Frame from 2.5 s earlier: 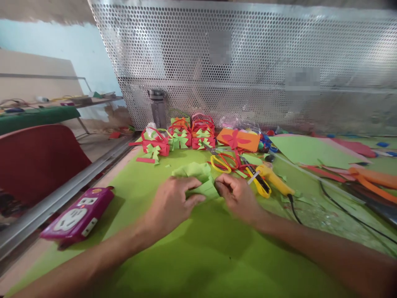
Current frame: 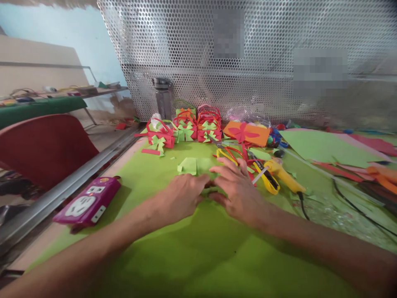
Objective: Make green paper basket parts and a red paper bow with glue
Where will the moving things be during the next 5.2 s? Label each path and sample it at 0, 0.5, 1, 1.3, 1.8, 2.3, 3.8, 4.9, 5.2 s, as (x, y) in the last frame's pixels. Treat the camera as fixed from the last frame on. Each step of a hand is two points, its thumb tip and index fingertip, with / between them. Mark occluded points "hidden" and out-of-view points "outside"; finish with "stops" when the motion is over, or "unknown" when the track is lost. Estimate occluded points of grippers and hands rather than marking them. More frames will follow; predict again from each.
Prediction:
green paper basket: (197, 171) (205, 148) (210, 162) (219, 169) (222, 172) (221, 174) (222, 171) (226, 169) (226, 170)
left hand: (203, 193)/(207, 191) (199, 161)/(199, 155) (210, 180)/(214, 170) (210, 184)/(217, 172) (220, 205)/(211, 158) (224, 214)/(208, 157) (206, 175)/(211, 172) stops
right hand: (211, 193)/(210, 192) (224, 163)/(224, 173) (222, 178)/(226, 178) (217, 187)/(211, 182) (218, 191)/(220, 198) (217, 193)/(213, 197) (220, 186)/(208, 178) stops

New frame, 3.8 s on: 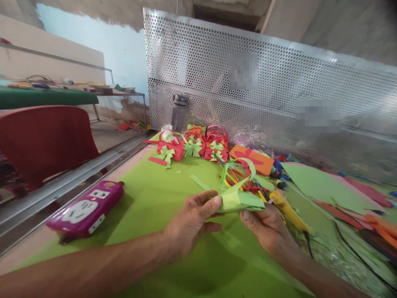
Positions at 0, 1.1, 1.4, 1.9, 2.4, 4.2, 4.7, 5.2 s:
green paper basket: (239, 197) (241, 195) (241, 196) (241, 198) (241, 197) (253, 188) (249, 191) (249, 195)
left hand: (223, 198)/(222, 195) (220, 195)/(224, 195) (220, 197)/(224, 197) (222, 199)/(226, 200) (220, 196)/(227, 205) (223, 206)/(229, 194) (232, 213)/(225, 197) (232, 215)/(229, 198)
right hand: (236, 213)/(226, 203) (233, 212)/(225, 201) (234, 213)/(223, 203) (231, 215)/(224, 209) (230, 213)/(227, 212) (239, 214)/(234, 200) unknown

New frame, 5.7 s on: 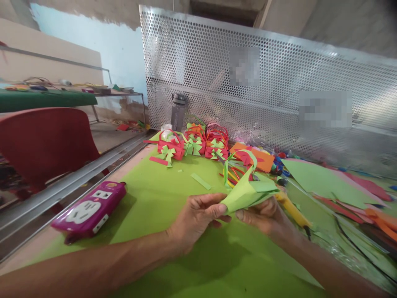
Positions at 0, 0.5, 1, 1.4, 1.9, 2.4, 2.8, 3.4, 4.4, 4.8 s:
green paper basket: (247, 193) (240, 196) (234, 196) (230, 193) (222, 188) (216, 184) (222, 188) (225, 196) (225, 206) (225, 205)
left hand: (229, 207)/(231, 198) (227, 203)/(232, 197) (223, 196)/(230, 192) (214, 182)/(233, 193) (219, 190)/(223, 186) (218, 189)/(217, 192) (214, 183)/(215, 184) (215, 185)/(221, 187) (222, 195)/(221, 193) (223, 196)/(219, 197)
right hand: (234, 216)/(226, 208) (228, 223)/(219, 210) (224, 219)/(214, 211) (227, 214)/(221, 213) (238, 212)/(228, 214) (230, 205)/(227, 208) (233, 197)/(239, 172) (234, 199)/(240, 170) (247, 201)/(235, 194) (235, 196)/(231, 196)

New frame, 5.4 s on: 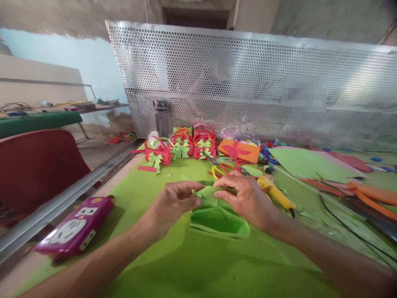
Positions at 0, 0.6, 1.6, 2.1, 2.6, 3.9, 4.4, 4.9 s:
green paper basket: (216, 214) (213, 212) (206, 215) (209, 217) (200, 209) (198, 204) stops
left hand: (205, 201)/(204, 189) (203, 192)/(192, 179) (209, 198)/(200, 199) (210, 198)/(202, 203) (201, 193)/(199, 194) (198, 188)/(196, 187) (200, 193)/(199, 189) (196, 187)/(193, 188)
right hand: (214, 193)/(215, 193) (211, 190)/(215, 196) (216, 200)/(207, 194) (209, 191)/(210, 195) (205, 183)/(207, 196) (199, 182)/(200, 190) (202, 183)/(205, 195) (201, 183)/(203, 191)

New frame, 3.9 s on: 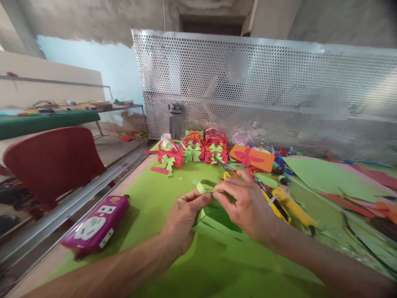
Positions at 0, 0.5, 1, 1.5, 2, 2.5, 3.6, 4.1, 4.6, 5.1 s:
green paper basket: (215, 213) (215, 216) (213, 214) (210, 214) (208, 212) (211, 213) (207, 190) (210, 196) (211, 196) (217, 209)
left hand: (216, 196)/(213, 194) (218, 202)/(216, 197) (213, 195)/(209, 195) (214, 194)/(207, 197) (214, 195)/(208, 196) (214, 196)/(209, 194) (195, 175)/(190, 175) (201, 181)/(202, 177) (204, 182)/(205, 180) (215, 194)/(214, 189)
right hand: (216, 190)/(216, 198) (219, 190)/(221, 204) (218, 191)/(219, 199) (220, 200)/(213, 198) (220, 202)/(213, 200) (214, 198)/(216, 205) (227, 194)/(219, 165) unknown

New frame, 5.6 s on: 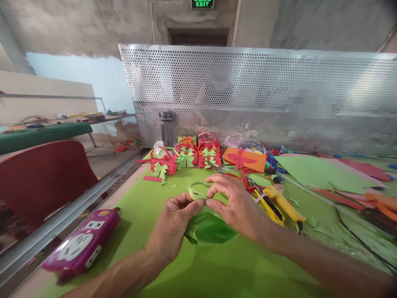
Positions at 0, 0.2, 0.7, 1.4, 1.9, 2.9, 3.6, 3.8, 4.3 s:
green paper basket: (209, 221) (208, 225) (209, 226) (212, 228) (213, 225) (211, 213) (211, 215) (207, 215) (202, 187)
left hand: (208, 203)/(203, 204) (209, 204)/(203, 205) (213, 208)/(204, 210) (216, 213)/(211, 214) (217, 212)/(214, 212) (209, 202)/(201, 204) (204, 208)/(210, 190) (204, 207)/(214, 201) (186, 184)/(184, 179)
right hand: (208, 199)/(208, 201) (211, 198)/(210, 203) (206, 200)/(209, 204) (207, 200)/(210, 207) (210, 196)/(211, 203) (210, 185)/(212, 195) (213, 196)/(212, 203) (208, 202)/(209, 209) (221, 180)/(219, 174)

